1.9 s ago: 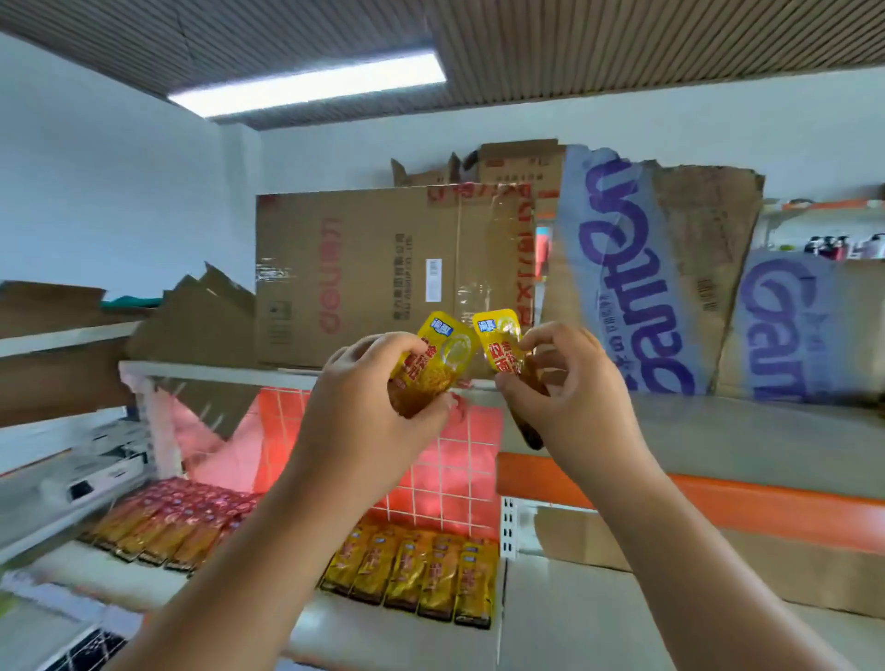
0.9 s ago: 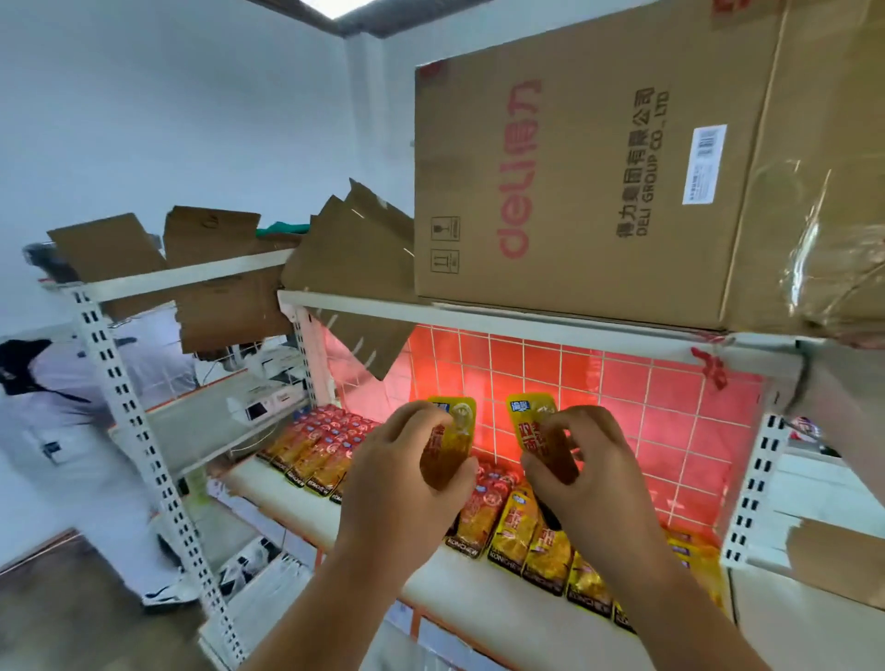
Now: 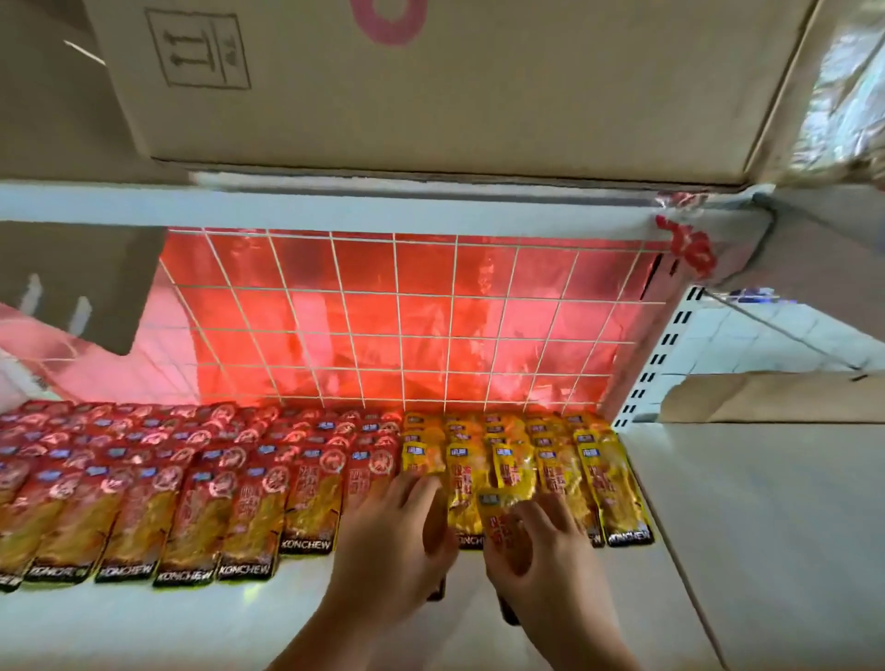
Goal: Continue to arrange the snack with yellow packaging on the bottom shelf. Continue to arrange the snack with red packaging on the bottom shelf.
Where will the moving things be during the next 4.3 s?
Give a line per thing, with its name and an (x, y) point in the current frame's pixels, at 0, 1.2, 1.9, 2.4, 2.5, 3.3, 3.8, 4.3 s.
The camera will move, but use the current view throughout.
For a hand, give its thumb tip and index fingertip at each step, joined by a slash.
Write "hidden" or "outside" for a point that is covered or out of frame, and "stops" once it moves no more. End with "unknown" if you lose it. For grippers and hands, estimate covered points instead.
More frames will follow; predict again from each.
yellow snack packet: (434, 533) (409, 500) (419, 508) (414, 513) (413, 514) (387, 527) (387, 527) hidden
yellow snack packet: (507, 540) (470, 513) (464, 508) (460, 508) (459, 509) (457, 521) (457, 521) hidden
left hand: (455, 532)/(438, 493) (416, 493)/(420, 456) (431, 531)/(432, 493) (431, 529)/(434, 494) (431, 530)/(434, 494) (443, 465)/(442, 421) (841, 147)/(880, 32) unknown
right hand: (482, 547)/(499, 515) (458, 520)/(481, 499) (448, 511)/(472, 482) (445, 504)/(472, 479) (443, 501)/(472, 479) (460, 443)/(476, 415) (880, 96)/outside unknown

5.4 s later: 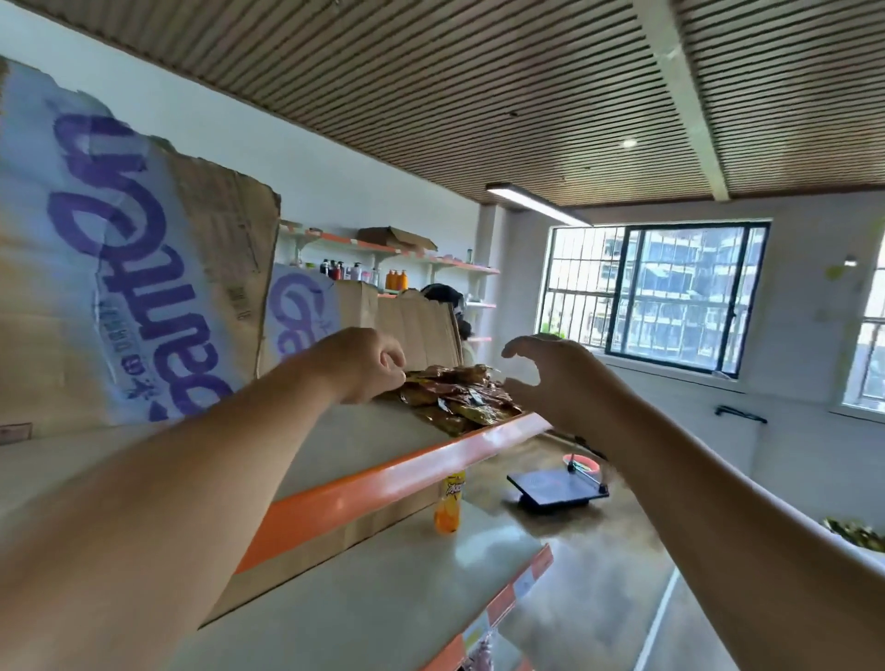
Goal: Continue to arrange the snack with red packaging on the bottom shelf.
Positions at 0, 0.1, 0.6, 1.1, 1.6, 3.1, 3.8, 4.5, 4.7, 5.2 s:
red snack packet: hidden hidden hidden (420, 391) (420, 391) (407, 401) (416, 371) (187, 400) outside hidden
red snack packet: hidden hidden hidden (448, 389) (448, 389) (440, 384) (448, 339) (283, 375) (36, 434) hidden
left hand: (401, 370)/(404, 365) (398, 370)/(400, 368) (402, 348)/(407, 352) (407, 363)/(390, 363) (400, 390)/(399, 381) (408, 417)/(404, 400) (412, 381)/(416, 367) (186, 438)/(180, 402) outside unknown
right hand: (502, 382)/(500, 352) (497, 377)/(496, 352) (453, 359)/(451, 347) (438, 359)/(432, 356) (432, 394)/(416, 378) (443, 388)/(424, 371) (441, 345)/(439, 330) (265, 394)/(281, 369) outside/(54, 417) unknown

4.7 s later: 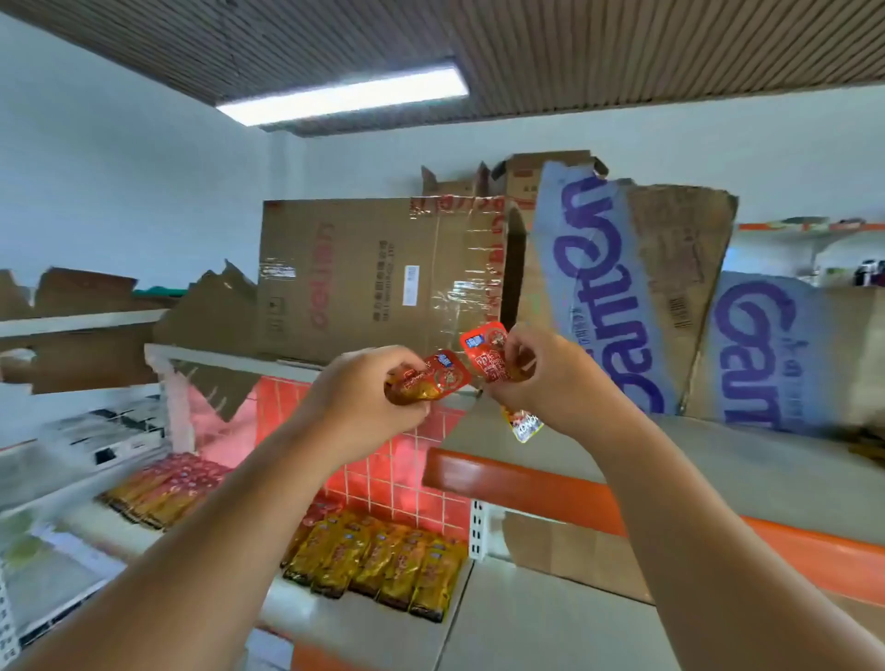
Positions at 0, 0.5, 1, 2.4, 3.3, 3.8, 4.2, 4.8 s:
red snack packet: (422, 382) (212, 416) (232, 453) (286, 567) (284, 582) (289, 587) (294, 589) (306, 584)
red snack packet: (501, 376) (280, 400) (278, 427) (275, 540) (267, 539) (264, 539) (265, 542) (258, 533)
left hand: (427, 411)/(428, 376) (216, 435)/(213, 405) (243, 456)/(234, 432) (261, 538)/(264, 524) (250, 541)/(261, 527) (252, 547)/(261, 526) (252, 546)/(261, 528) (256, 519)/(268, 503)
right hand: (485, 391)/(511, 371) (272, 414)/(296, 398) (267, 439)/(285, 427) (263, 541)/(287, 528) (261, 530)/(291, 525) (263, 529)/(293, 515) (255, 555)/(276, 524) (268, 521)/(285, 506)

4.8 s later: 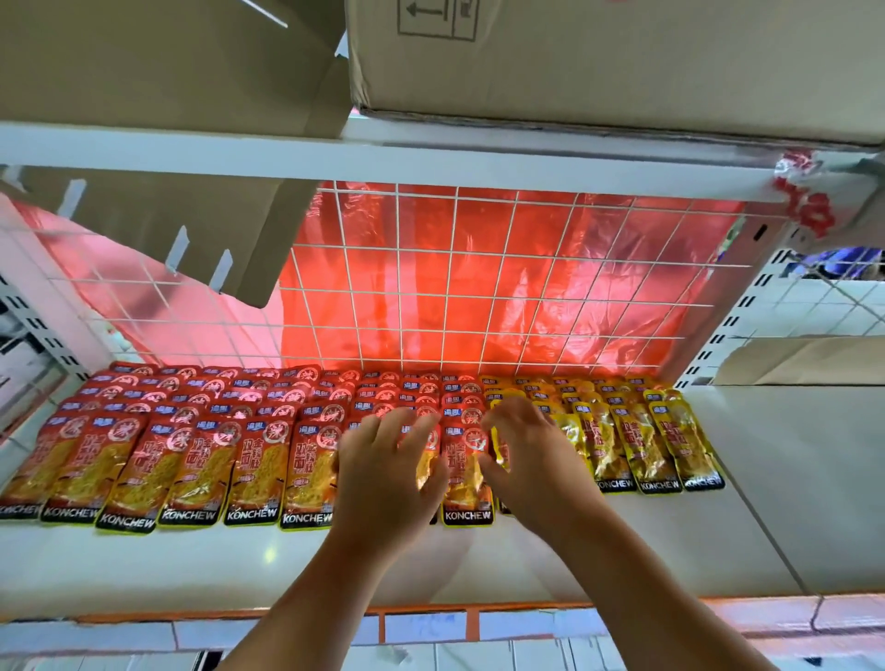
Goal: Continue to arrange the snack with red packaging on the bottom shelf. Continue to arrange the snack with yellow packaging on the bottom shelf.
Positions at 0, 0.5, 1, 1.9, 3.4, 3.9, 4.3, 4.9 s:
left hand: (437, 452)/(430, 419) (798, 303)/(789, 201) unknown
right hand: (474, 452)/(478, 418) outside unknown

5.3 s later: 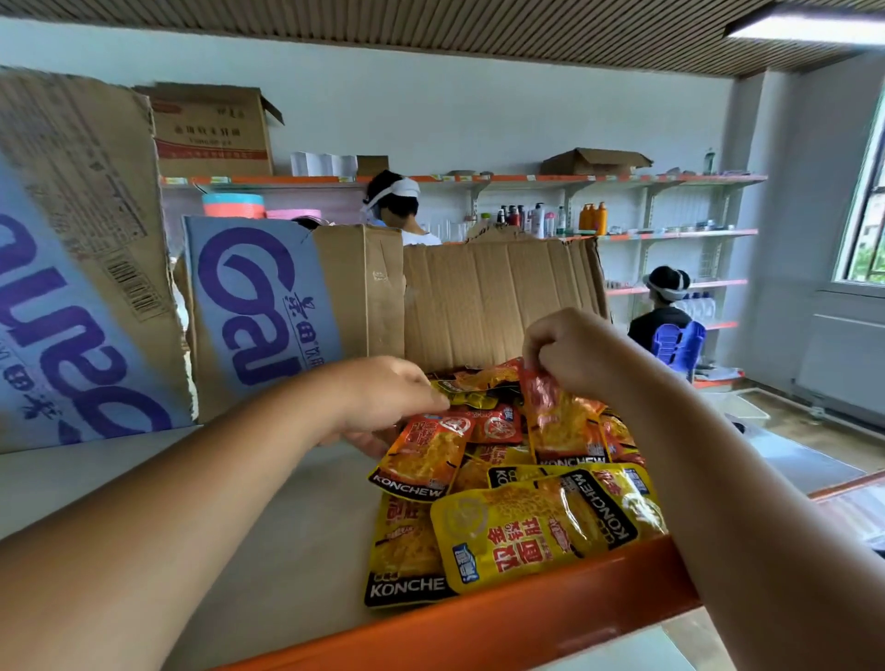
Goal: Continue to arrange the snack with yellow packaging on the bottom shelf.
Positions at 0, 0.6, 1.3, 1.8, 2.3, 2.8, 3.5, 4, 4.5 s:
red snack packet: (423, 454) (389, 476) (388, 466) (251, 397) hidden hidden hidden hidden hidden
red snack packet: (559, 412) (515, 400) (512, 363) (415, 327) outside hidden outside outside outside
left hand: (449, 400)/(439, 407) (469, 448)/(444, 423) (419, 470)/(447, 421) (285, 426)/(316, 349) outside unknown
right hand: (547, 354)/(524, 373) (502, 434)/(514, 409) (480, 377)/(502, 360) (367, 351)/(391, 324) outside unknown

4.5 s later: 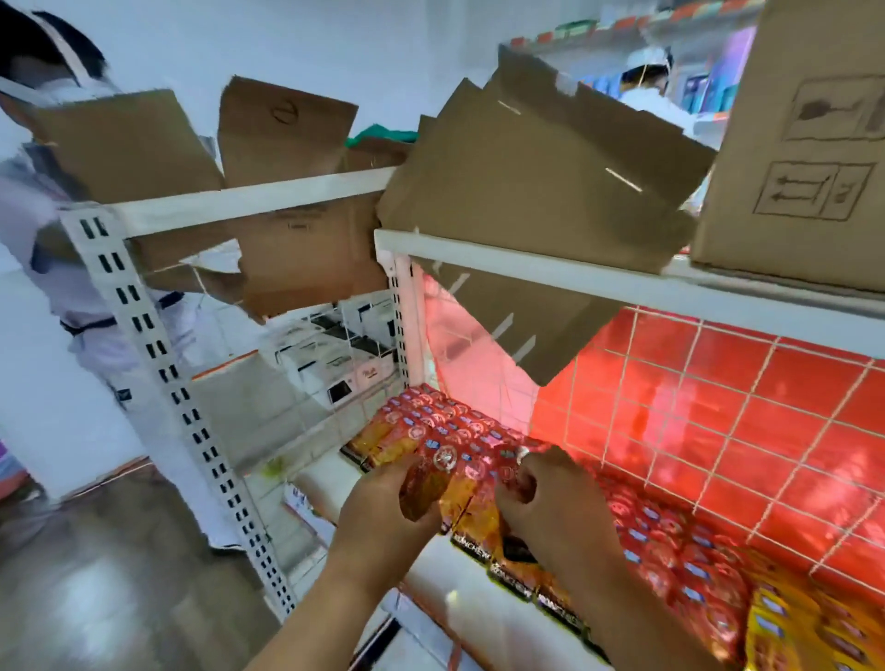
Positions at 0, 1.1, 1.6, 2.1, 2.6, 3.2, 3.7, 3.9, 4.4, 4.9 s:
red snack packet: (426, 483) (346, 415) (346, 424) (345, 421) (346, 421) (339, 416) stops
red snack packet: (517, 495) (391, 441) (389, 453) (392, 458) (392, 458) (392, 458) (403, 452) stops
left hand: (444, 496)/(423, 451) (366, 435)/(365, 428) (368, 439)/(367, 425) (368, 438)/(365, 421) (364, 439)/(363, 422) (370, 450)/(375, 437) (411, 460)/(400, 460) stops
right hand: (495, 482)/(533, 499) (369, 423)/(390, 428) (371, 428)/(391, 433) (382, 418)/(401, 424) (379, 485)/(408, 458) (405, 474)/(426, 456) (410, 497)/(419, 478) stops

